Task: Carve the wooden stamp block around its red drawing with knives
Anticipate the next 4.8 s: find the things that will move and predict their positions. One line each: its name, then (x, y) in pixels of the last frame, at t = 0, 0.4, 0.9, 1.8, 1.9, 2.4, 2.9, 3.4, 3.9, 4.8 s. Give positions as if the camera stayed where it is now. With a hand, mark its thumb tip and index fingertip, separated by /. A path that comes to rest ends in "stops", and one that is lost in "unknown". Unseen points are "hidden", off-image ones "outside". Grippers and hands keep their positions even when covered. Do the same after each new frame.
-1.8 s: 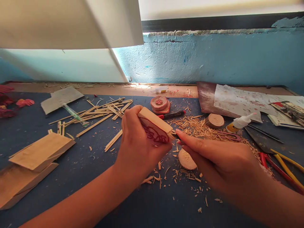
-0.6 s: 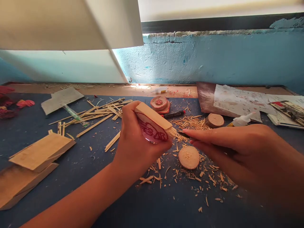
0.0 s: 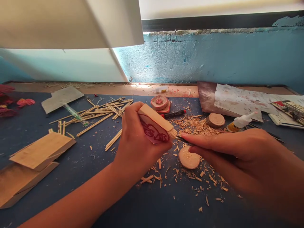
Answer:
thin black carving knife: (207, 149) (203, 150) (202, 155) (202, 150) (200, 148) (186, 144) (200, 129) (206, 144) (202, 149) (183, 142)
left hand: (161, 137)/(148, 109) (160, 139)/(149, 112) (161, 138)/(149, 112) (160, 138)/(151, 113) (161, 138)/(151, 113) (158, 137)/(153, 111) (163, 139)/(152, 111) (161, 138)/(150, 109) (160, 140)/(152, 113) (159, 140)/(153, 114)
right hand: (199, 148)/(175, 144) (193, 147)/(172, 142) (194, 147)/(173, 137) (186, 145)/(170, 137) (189, 143)/(173, 128) (177, 144)/(168, 131) (189, 133)/(176, 123) (192, 144)/(175, 139) (186, 147)/(177, 146) (178, 144)/(174, 146)

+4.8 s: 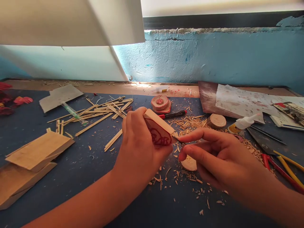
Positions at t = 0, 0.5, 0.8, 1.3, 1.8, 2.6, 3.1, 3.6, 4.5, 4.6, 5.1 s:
wooden stamp block with red drawing: (159, 128) (159, 127) (159, 128) (159, 127) (166, 133) (167, 137) (167, 137) (165, 134) (158, 124) stops
thin black carving knife: (185, 144) (186, 146) (178, 137) (196, 153) (208, 125) (187, 144) (206, 146) (194, 152) (207, 137) (208, 139) (208, 139)
left hand: (160, 141)/(154, 115) (157, 140)/(154, 112) (158, 139)/(154, 112) (156, 138)/(155, 110) (172, 148)/(160, 119) (169, 153)/(164, 125) (168, 153)/(166, 120) (170, 149)/(166, 120) (173, 137)/(153, 119) stops
right hand: (180, 147)/(175, 148) (178, 142)/(175, 144) (193, 149)/(177, 146) (181, 138)/(179, 144) (202, 125)/(195, 122) (227, 152)/(196, 153) (196, 150)/(188, 152) (211, 148)/(198, 153) (207, 142)/(189, 134) (205, 143)/(187, 136) (205, 143)/(185, 137)

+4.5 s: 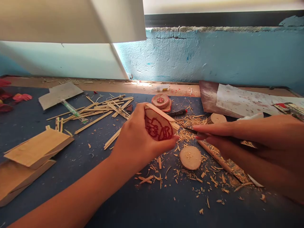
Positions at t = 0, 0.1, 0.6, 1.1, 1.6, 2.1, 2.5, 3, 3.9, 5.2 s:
thin black carving knife: (209, 135) (209, 138) (209, 138) (209, 138) (209, 139) (209, 139) (208, 139) (208, 145) (209, 144) (207, 150)
left hand: (174, 136)/(154, 118) (174, 136)/(154, 119) (176, 136)/(155, 119) (177, 135)/(152, 116) (181, 136)/(159, 110) (182, 135)/(158, 112) (180, 135)/(157, 113) (174, 135)/(153, 115) (172, 134)/(151, 114) (163, 136)/(150, 110)
right hand: (209, 140)/(191, 132) (207, 142)/(189, 135) (207, 141)/(187, 135) (206, 141)/(185, 134) (206, 140)/(184, 133) (211, 140)/(188, 134) (208, 142)/(186, 136) (203, 143)/(181, 139) (196, 142)/(178, 138) (191, 141)/(177, 135)

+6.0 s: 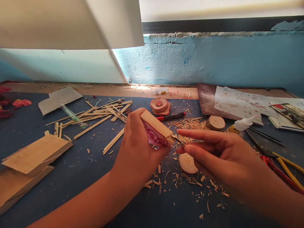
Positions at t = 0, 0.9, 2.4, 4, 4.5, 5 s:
wooden stamp block with red drawing: (156, 129) (156, 127) (170, 143) (170, 142) (166, 137) (165, 139)
thin black carving knife: (185, 147) (198, 149) (198, 160) (215, 134) (206, 148) (201, 148)
left hand: (162, 140)/(151, 117) (163, 139)/(150, 114) (168, 153)/(170, 126) (181, 163)/(171, 126) (183, 153)/(166, 123) (183, 157)/(164, 130)
right hand: (183, 148)/(172, 132) (189, 145)/(179, 144) (191, 158)/(194, 182) (193, 135)/(188, 135) (199, 155)/(188, 159) unknown

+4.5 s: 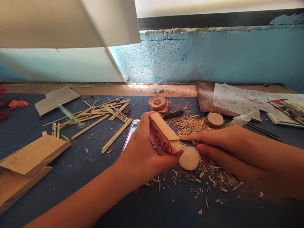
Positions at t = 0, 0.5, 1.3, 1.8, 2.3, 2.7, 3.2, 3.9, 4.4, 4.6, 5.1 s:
thin black carving knife: (204, 145) (198, 144) (189, 144) (199, 143) (182, 146) (204, 143) (181, 144) (183, 141) (184, 139) (181, 140) (190, 142)
left hand: (182, 151)/(164, 121) (181, 155)/(162, 128) (183, 158)/(162, 127) (182, 156)/(160, 124) (180, 158)/(161, 129) (184, 157)/(162, 124) (179, 155)/(160, 127) (177, 159)/(162, 131) (181, 156)/(162, 124) (180, 156)/(161, 124) (180, 165)/(164, 134)

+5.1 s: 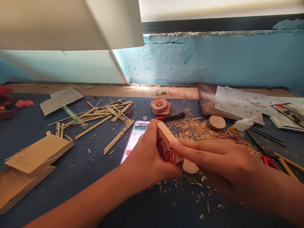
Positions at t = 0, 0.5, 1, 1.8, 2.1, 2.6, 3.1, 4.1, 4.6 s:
wooden stamp block with red drawing: (167, 142) (157, 128) (154, 128) (154, 128) (154, 129) (154, 129) (153, 128) (154, 129) (157, 130)
thin black carving knife: (193, 145) (206, 148) (202, 150) (202, 150) (185, 146) (197, 154) (201, 154) (188, 148) (187, 149)
left hand: (182, 167)/(166, 137) (173, 142)/(152, 118) (171, 141)/(150, 118) (170, 140)/(150, 119) (166, 142)/(150, 121) (164, 143)/(148, 120) (164, 142)/(147, 118) (163, 142)/(147, 119) (163, 143)/(150, 119)
right hand: (199, 158)/(168, 147) (203, 152)/(178, 154) (199, 152)/(171, 147) (196, 149)/(175, 157) (197, 155)/(172, 142) (193, 154)/(170, 142) (186, 153)/(168, 141) (183, 148)/(172, 128) (182, 144)/(171, 128)

